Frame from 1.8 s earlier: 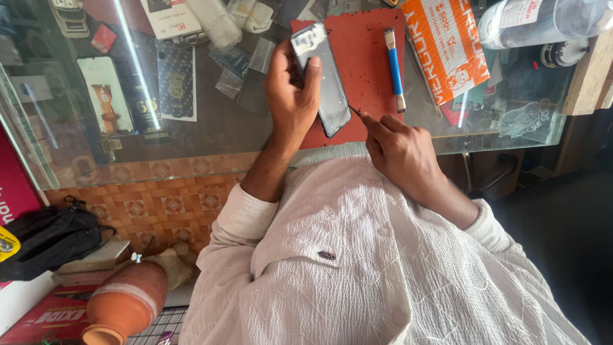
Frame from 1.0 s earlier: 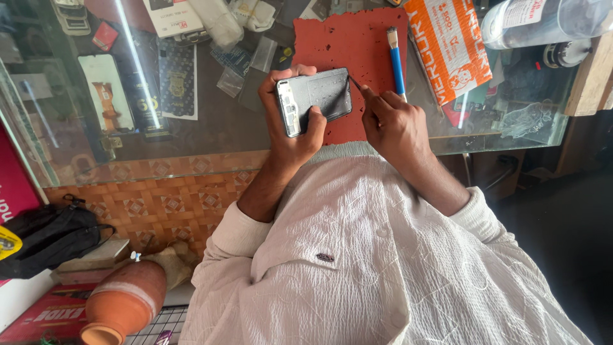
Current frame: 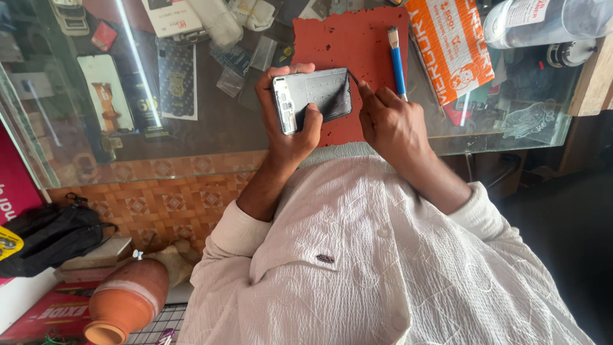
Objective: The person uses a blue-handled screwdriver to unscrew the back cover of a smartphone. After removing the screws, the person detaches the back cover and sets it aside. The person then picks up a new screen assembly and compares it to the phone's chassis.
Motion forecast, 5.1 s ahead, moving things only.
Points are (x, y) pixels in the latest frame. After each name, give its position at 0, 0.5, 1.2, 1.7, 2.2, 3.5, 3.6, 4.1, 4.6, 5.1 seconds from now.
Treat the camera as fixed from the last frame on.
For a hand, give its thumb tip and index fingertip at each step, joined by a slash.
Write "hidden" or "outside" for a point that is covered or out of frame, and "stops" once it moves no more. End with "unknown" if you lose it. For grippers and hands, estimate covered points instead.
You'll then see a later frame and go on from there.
smartphone chassis: (312, 99) (306, 80) (312, 85) (334, 87) stops
blue-handled double-ended brush tool: (397, 69) (397, 69) (397, 69) (399, 54) (347, 57) (371, 58) (377, 53) (363, 84) (363, 92) (377, 115)
thin black metal pry tool: (353, 78) (350, 75) (393, 54) (434, 33) stops
left hand: (311, 106)/(286, 69) (296, 84)/(278, 42) (302, 72)/(307, 36) (330, 61)/(321, 40) stops
right hand: (366, 108)/(361, 83) (366, 99)/(357, 76) (423, 51)/(421, 21) (396, 61)/(403, 43) (346, 71)/(336, 47) (366, 68)/(356, 49) (374, 66)/(363, 44) (372, 93)/(367, 82) (373, 104)/(368, 91) (376, 125)/(373, 116)

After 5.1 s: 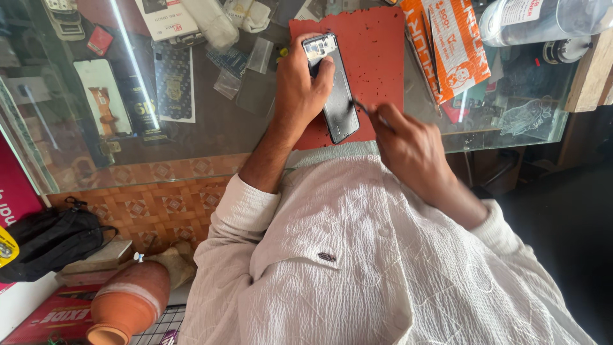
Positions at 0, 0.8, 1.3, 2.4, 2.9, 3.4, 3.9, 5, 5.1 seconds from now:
smartphone chassis: (334, 88) (334, 87) (334, 89) (334, 89) (339, 95) (356, 96) (345, 88) (337, 90) (337, 90)
blue-handled double-ended brush tool: (375, 115) (395, 135) (384, 48) (396, 136) (405, 80) (390, 65) (421, 55) (365, 48) (360, 46)
left hand: (328, 57)/(321, 39) (328, 57)/(322, 39) (327, 57)/(322, 40) (327, 58)/(322, 39) (341, 67)/(339, 42) (361, 66)/(365, 38) (345, 58)/(343, 33) (333, 55)/(329, 42) (334, 56)/(331, 39)
right hand: (375, 124)/(372, 116) (402, 149)/(393, 130) (366, 44)/(379, 36) (377, 138)/(372, 129) (378, 75)/(382, 64) (380, 67)/(387, 57) (406, 55)/(417, 58) (351, 60)/(340, 32) (350, 59)/(337, 33)

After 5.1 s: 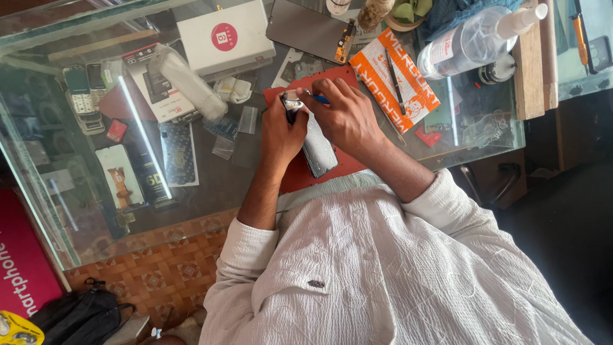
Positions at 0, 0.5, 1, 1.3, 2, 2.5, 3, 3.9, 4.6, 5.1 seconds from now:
smartphone chassis: (312, 135) (312, 135) (311, 134) (312, 135) (313, 135) (313, 133) (310, 132) (309, 130) (297, 128) (298, 128)
blue-handled double-ended brush tool: (320, 99) (320, 99) (328, 92) (327, 94) (315, 97) (320, 96) (345, 128) (371, 146) (372, 156) (366, 157)
left hand: (304, 109)/(300, 96) (304, 109)/(298, 100) (304, 108)/(298, 98) (302, 109)/(295, 97) (305, 110)/(296, 105) (304, 108)/(297, 96) (303, 106)/(298, 97) (300, 104)/(297, 94) (285, 108)/(276, 93) (286, 106)/(278, 95)
right hand: (315, 110)/(298, 92) (316, 110)/(298, 91) (322, 98)/(312, 85) (321, 104)/(305, 87) (316, 109)/(299, 90) (318, 102)/(305, 86) (342, 135)/(333, 122) (373, 154)/(358, 140) (359, 152)/(356, 143) (357, 156)/(352, 147)

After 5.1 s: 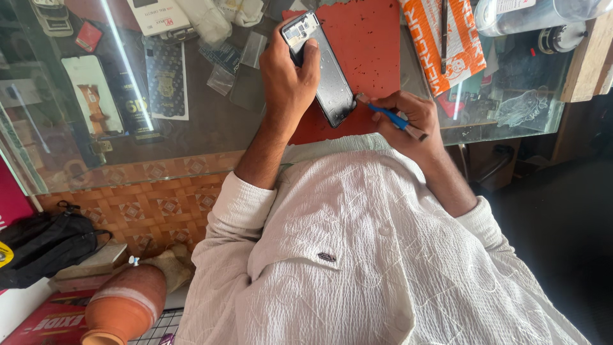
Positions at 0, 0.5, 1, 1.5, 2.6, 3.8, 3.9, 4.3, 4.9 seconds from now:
smartphone chassis: (322, 71) (324, 73) (325, 70) (327, 71) (363, 86) (327, 93) (327, 92) (328, 92) (340, 99)
blue-handled double-ended brush tool: (393, 118) (394, 123) (390, 132) (391, 135) (474, 108) (365, 74) (358, 66) (341, 66) (375, 31)
left hand: (312, 41)/(304, 24) (314, 46)/(303, 22) (315, 46)/(305, 22) (316, 45)/(307, 22) (349, 116)/(279, 56) (322, 66)/(310, 57) (322, 67)/(314, 56) (322, 68)/(313, 56) (346, 89)/(343, 53)
right hand: (383, 116)/(379, 104) (382, 122)/(380, 114) (379, 127)/(378, 119) (379, 129)/(376, 122) (451, 95)/(446, 81) (364, 77)/(358, 59) (358, 69)/(352, 49) (340, 69)/(332, 52) (364, 68)/(358, 48)

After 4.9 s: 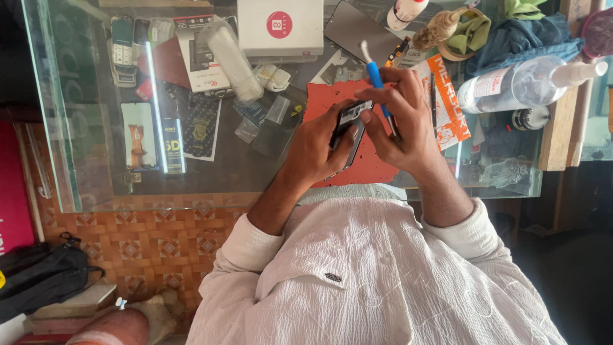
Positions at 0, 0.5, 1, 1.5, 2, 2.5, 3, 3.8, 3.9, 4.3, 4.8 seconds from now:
smartphone chassis: (349, 134) (353, 138) (343, 141) (339, 138) (340, 136) (338, 134) (337, 133) (336, 130) (336, 129) (333, 115) (333, 115)
blue-handled double-ended brush tool: (378, 84) (377, 98) (395, 73) (357, 112) (365, 108) (370, 118) (376, 155) (378, 176) (382, 191) (377, 176) (375, 174)
left hand: (353, 127)/(353, 100) (361, 132)/(362, 109) (344, 121)/(337, 117) (338, 114)/(329, 106) (337, 112)/(329, 108) (337, 111)/(330, 107) (336, 112)/(328, 109) (336, 108)/(327, 106) (334, 109)/(325, 107) (329, 102)/(321, 85) (329, 102)/(322, 87)
right hand: (369, 111)/(365, 95) (361, 121)/(366, 111) (397, 90)/(390, 82) (354, 118)/(350, 100) (360, 112)/(355, 95) (366, 123)/(363, 108) (372, 159)/(369, 145) (373, 181)/(370, 166) (378, 193)/(373, 178) (376, 180)/(373, 165) (372, 183)/(370, 168)

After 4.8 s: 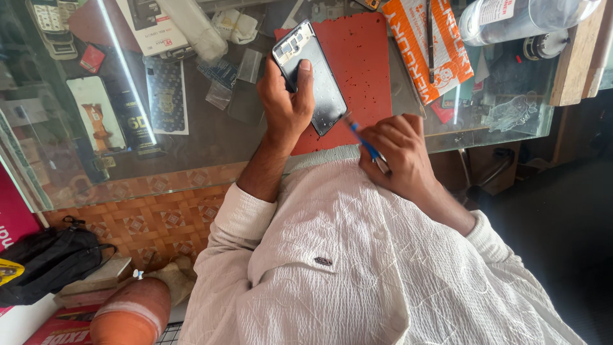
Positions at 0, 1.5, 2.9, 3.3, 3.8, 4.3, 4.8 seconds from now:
smartphone chassis: (312, 80) (327, 104) (325, 101) (322, 92) (324, 90) (297, 79) (294, 84)
blue-handled double-ended brush tool: (366, 144) (352, 84) (380, 153) (384, 144) (375, 158) (378, 126) (361, 104)
left hand: (306, 64)/(295, 46) (326, 79)/(315, 76) (325, 77)/(318, 73) (317, 70)/(311, 67) (317, 69)/(311, 62) (297, 85)/(261, 76) (295, 94)/(262, 88)
right hand: (363, 153)/(359, 138) (348, 91)/(345, 66) (376, 154)/(370, 140) (379, 153)/(376, 136) (375, 161)/(371, 143) (377, 131)/(375, 114) (363, 111)/(359, 94)

